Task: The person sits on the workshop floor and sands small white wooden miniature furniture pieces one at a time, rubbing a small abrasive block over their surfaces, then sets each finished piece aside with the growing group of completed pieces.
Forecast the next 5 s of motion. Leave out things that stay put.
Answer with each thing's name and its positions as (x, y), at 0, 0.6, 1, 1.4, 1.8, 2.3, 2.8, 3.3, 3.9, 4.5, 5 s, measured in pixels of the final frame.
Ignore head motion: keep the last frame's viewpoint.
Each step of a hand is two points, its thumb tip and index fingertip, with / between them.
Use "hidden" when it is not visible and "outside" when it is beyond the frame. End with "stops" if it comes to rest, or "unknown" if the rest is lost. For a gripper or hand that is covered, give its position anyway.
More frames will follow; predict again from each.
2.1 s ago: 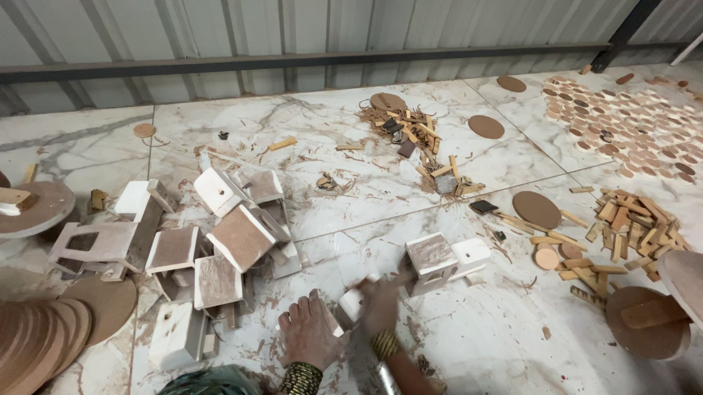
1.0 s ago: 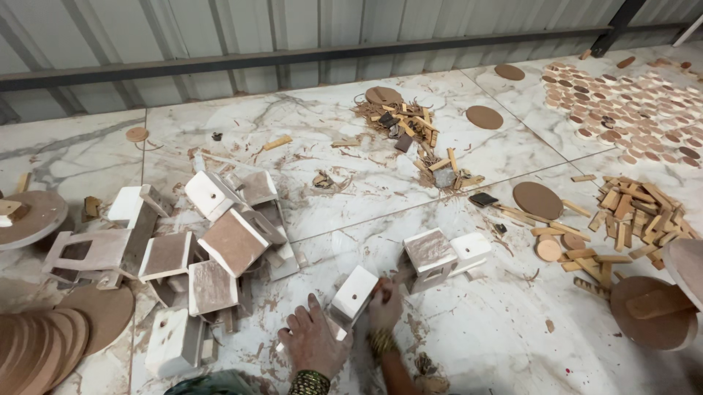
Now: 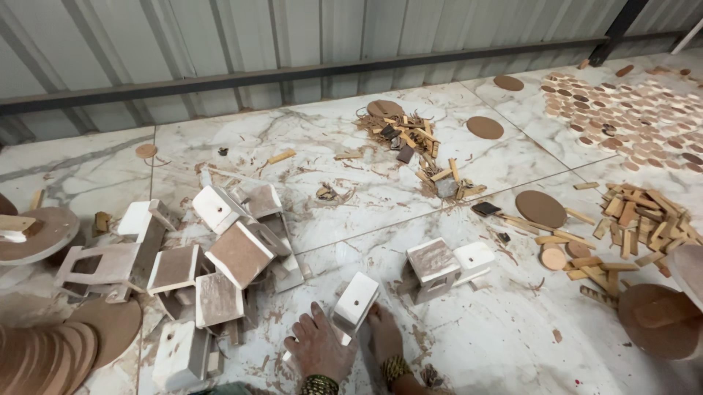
white wooden toy tractor: (338, 321) (361, 338) (362, 334) (346, 357) (344, 355) (341, 349) (340, 346) (332, 328) (327, 290) (409, 227) (415, 223)
small orange-brown abrasive piece: (375, 313) (418, 296) (392, 324) (353, 350) (357, 305) (362, 330) (426, 291) (424, 285) hidden hidden (426, 278)
left hand: (354, 339)/(309, 307) (357, 360)/(345, 302) (364, 319)/(330, 269) (354, 299)/(327, 288) (344, 293)/(333, 290) (347, 297)/(334, 293) (351, 315)/(305, 282) (321, 319)/(269, 294) (317, 285)/(261, 290) (414, 238)/(386, 217) (268, 252)/(198, 248)
right hand: (371, 316)/(372, 310) (422, 307)/(418, 299) (404, 334)/(396, 334) (364, 352)/(361, 352) (366, 321)/(361, 313) (363, 328)/(358, 324) (438, 301)/(436, 295) (440, 299)/(433, 275) (433, 302)/(437, 283) (405, 299)/(407, 279) (427, 286)/(428, 276)

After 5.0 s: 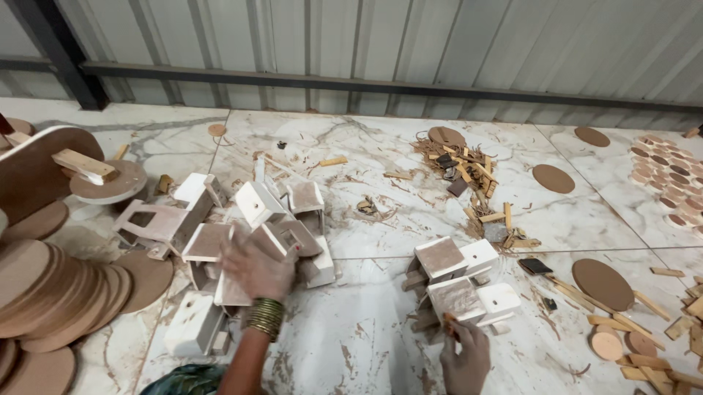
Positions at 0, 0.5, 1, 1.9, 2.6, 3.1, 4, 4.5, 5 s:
white wooden toy tractor with brown roof: (264, 235) (283, 228) (343, 364) (365, 356) (363, 362) (367, 357) (368, 362) (366, 357) (365, 350)
small orange-brown abrasive piece: (449, 323) (474, 333) (491, 332) (380, 336) (409, 331) (396, 340) (373, 356) (394, 363) (371, 363)
left hand: (297, 250)/(235, 229) (297, 262)/(246, 234) (331, 391)/(312, 342) (345, 373)/(323, 317) (352, 387)/(324, 322) (362, 383)/(344, 316) (364, 386)/(336, 324) (365, 377)/(341, 313) (363, 371)/(337, 313)
right hand: (449, 331)/(452, 321) (472, 342)/(477, 335) (488, 338)/(494, 333) (385, 347)/(383, 344) (411, 344)/(406, 325) (409, 352)/(407, 334) (377, 368)/(376, 359) (398, 364)/(402, 364) (370, 366)/(370, 365)

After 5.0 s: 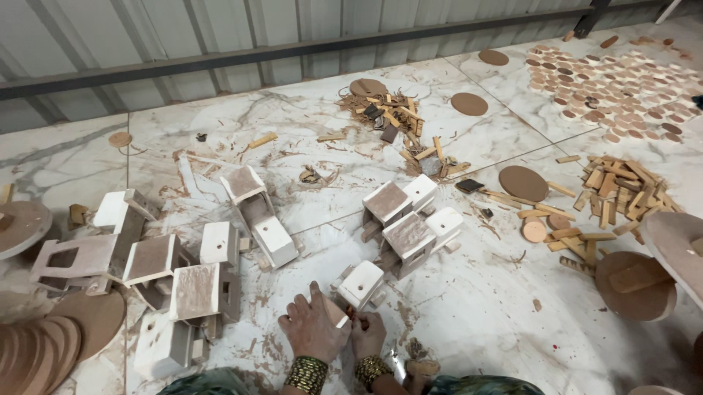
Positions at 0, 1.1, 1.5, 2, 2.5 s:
white wooden toy tractor with brown roof: (342, 304) (343, 307) (339, 307) (324, 327) (327, 331)
small orange-brown abrasive piece: (355, 316) (380, 291) hidden hidden hidden
left hand: (348, 324)/(309, 283) (338, 328)/(329, 268) (348, 287)/(311, 250) (342, 282)/(304, 255) (342, 290)/(315, 267)
right hand: (355, 319)/(354, 318) (389, 289)/(386, 282) (375, 298)/(378, 292) (346, 331)/(346, 331) (353, 342)/(350, 343)

